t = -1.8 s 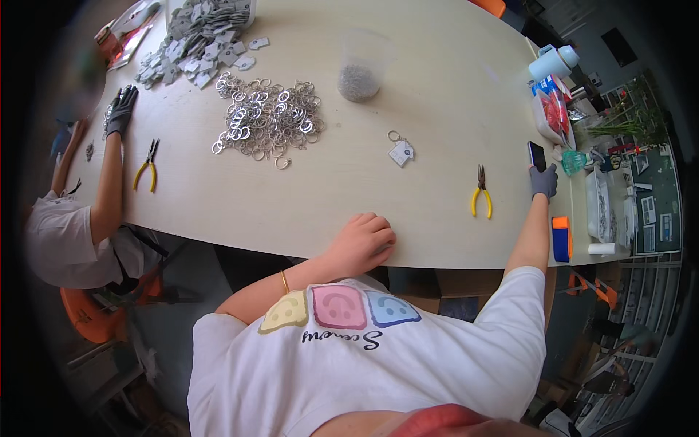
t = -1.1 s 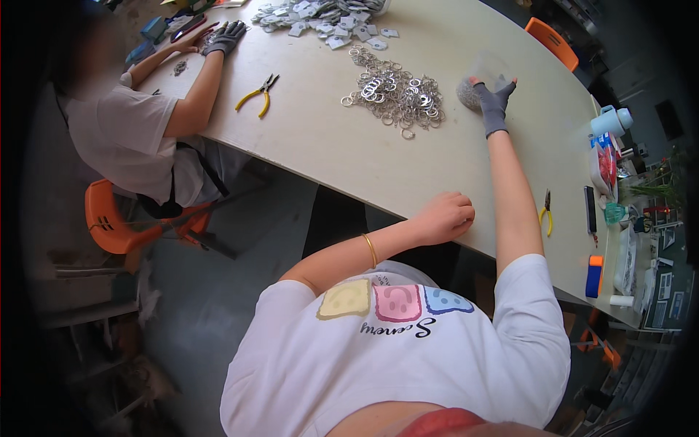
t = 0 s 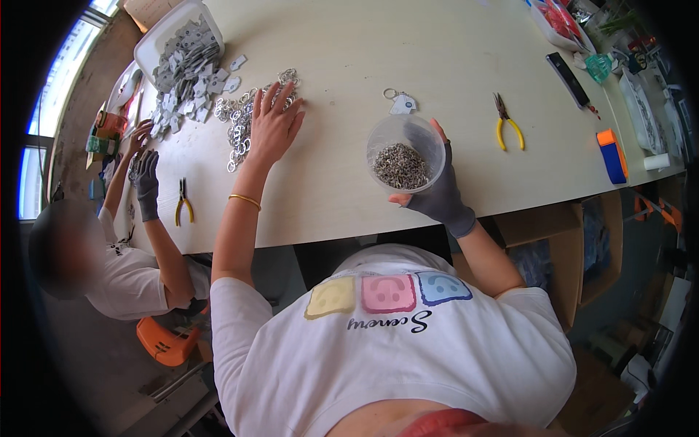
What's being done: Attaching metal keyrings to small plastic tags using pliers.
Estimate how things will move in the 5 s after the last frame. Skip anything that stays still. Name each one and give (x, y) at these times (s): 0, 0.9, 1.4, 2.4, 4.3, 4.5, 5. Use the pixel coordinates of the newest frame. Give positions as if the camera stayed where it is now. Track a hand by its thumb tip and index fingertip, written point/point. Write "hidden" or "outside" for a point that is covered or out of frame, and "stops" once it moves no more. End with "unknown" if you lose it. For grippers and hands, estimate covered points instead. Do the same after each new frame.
clear plastic cup of small metal rings: (404, 155) (409, 162) (326, 144) (306, 144) (339, 121) (360, 117) (389, 114)
handful of small metal rings: hidden hidden hidden (327, 134) (345, 121) (331, 130) (331, 138)
tag with keyring attached: (402, 103) (422, 78) stops
left hand: (306, 114)/(304, 94) (414, 61)/(406, 46) (312, 110)/(335, 100) (299, 118)/(316, 106) (334, 113)/(335, 102) (317, 115)/(319, 115) (347, 133)/(337, 143)
right hand: (392, 201)/(435, 121) (398, 185)/(447, 123) (367, 157)/(333, 102) (360, 157)/(325, 98) (375, 146)/(377, 72) (377, 139)/(403, 67) (413, 124)/(434, 81)

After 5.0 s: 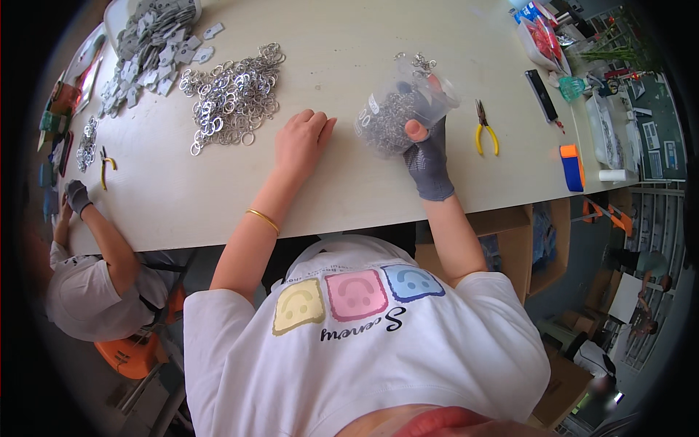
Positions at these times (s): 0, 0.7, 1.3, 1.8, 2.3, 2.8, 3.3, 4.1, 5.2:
clear plastic cup of small metal rings: (402, 110) (390, 124) (362, 122) (437, 91) (484, 45) (474, 35) stops
handful of small metal rings: (309, 124) (310, 140) stops
left hand: (332, 120)/(318, 129) (337, 104)/(340, 95) (309, 88)/(316, 76) (278, 100)/(295, 95) (273, 146)/(284, 120) (277, 152)/(287, 127) (316, 131)/(317, 108) (174, 77)/(149, 75) (172, 97)/(165, 88)
right hand: (417, 123)/(432, 82) (388, 155)/(404, 86) (361, 164)/(376, 85) (431, 109)/(461, 53) (473, 31)/(516, 43) (408, 54)/(410, 38) (333, 102)/(322, 86) (334, 92)/(330, 87) (323, 102)/(319, 100)

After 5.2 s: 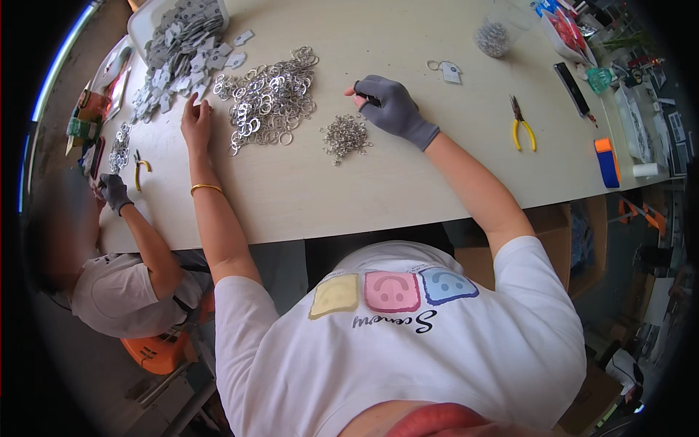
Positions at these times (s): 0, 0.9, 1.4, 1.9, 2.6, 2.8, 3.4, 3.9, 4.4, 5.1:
tag with keyring attached: (449, 72) (447, 67) (474, 74) (495, 77) stops
bunch of grey plastic tags: hidden hidden hidden hidden hidden hidden (199, 29) (189, 26) (265, 6) (441, 19)
left hand: (208, 97)/(200, 89) (310, 130)/(317, 119) (319, 129)/(325, 124) (293, 122)/(293, 110) (204, 45)/(176, 41) (203, 26)/(181, 24) (190, 34)/(187, 34) (187, 24)/(181, 25) outside (449, 16)/(437, 6)
right hand: (361, 100)/(356, 98) (453, 69)/(471, 58) (471, 79)/(477, 63) (357, 105)/(348, 89) (216, 64)/(213, 15) (205, 41)/(217, 5) (204, 32)/(224, 18) (198, 22)/(193, 26) outside (447, 13)/(429, 7)

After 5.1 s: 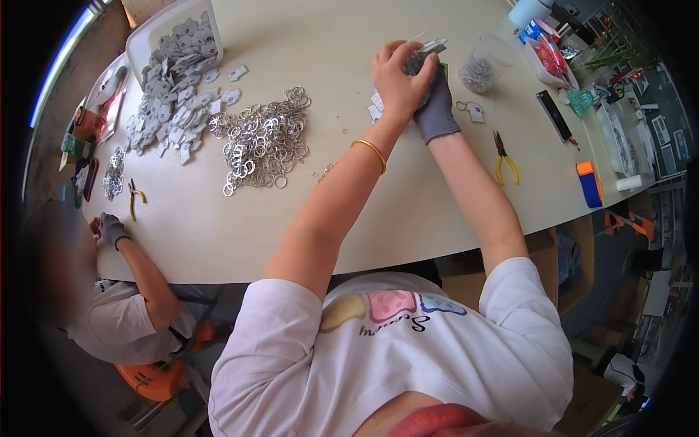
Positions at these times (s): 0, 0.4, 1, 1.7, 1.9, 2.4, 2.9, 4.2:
bunch of grey plastic tags: (422, 59) (411, 97) (401, 105) stops
left hand: (430, 57)/(418, 47) (404, 66)/(402, 68) (343, 127)/(342, 115) (369, 201)/(359, 152) (373, 203)/(364, 153) (357, 193)/(356, 157) (361, 183)/(356, 149) (325, 186)/(326, 180)
right hand: (428, 52)/(410, 46) (426, 87)/(427, 76) (426, 170)/(448, 123) (413, 152)/(425, 111) (411, 156)/(418, 119) (402, 150)/(413, 121) (398, 167)/(389, 153) (393, 164)/(383, 159)

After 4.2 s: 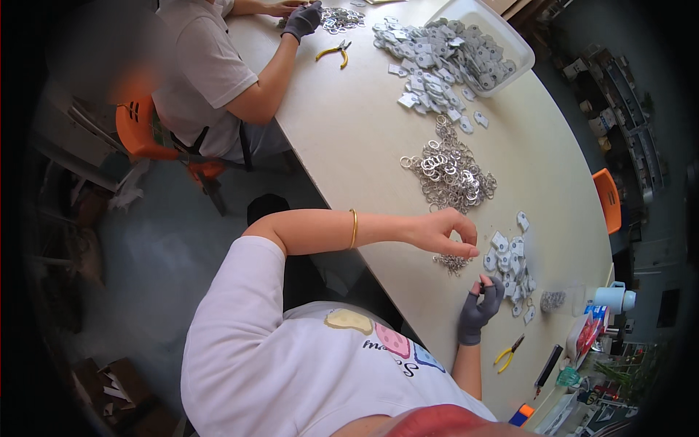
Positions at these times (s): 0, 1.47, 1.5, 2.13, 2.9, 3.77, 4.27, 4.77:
left hand: (471, 255)/(467, 251) (191, 267)/(202, 265) (183, 263)/(192, 260) outside/(254, 431) outside outside outside outside
right hand: (478, 285)/(480, 277) outside outside outside outside outside outside outside

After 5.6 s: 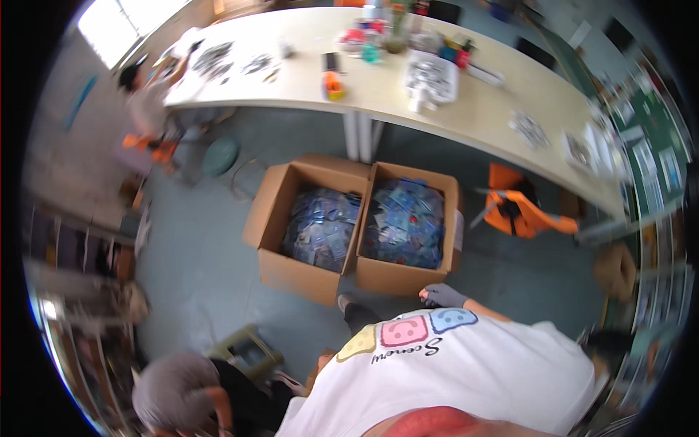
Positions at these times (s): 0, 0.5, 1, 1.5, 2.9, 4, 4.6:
empty white plastic tray: (602, 150) (602, 150) (602, 150) (602, 150) (554, 219) (261, 313) (285, 228)
left hand: (252, 361)/(254, 361) (398, 290)/(392, 290) (486, 266)/(480, 263) (508, 263)/(505, 265) (506, 344)/(501, 345) (315, 385)/(317, 382) (179, 294)/(183, 296)
right hand: (424, 296)/(422, 299) (494, 340)/(491, 342) (518, 328)/(515, 331) (597, 217)/(597, 221) (575, 207)/(568, 205) (286, 295)/(285, 287) (279, 224)/(287, 223)

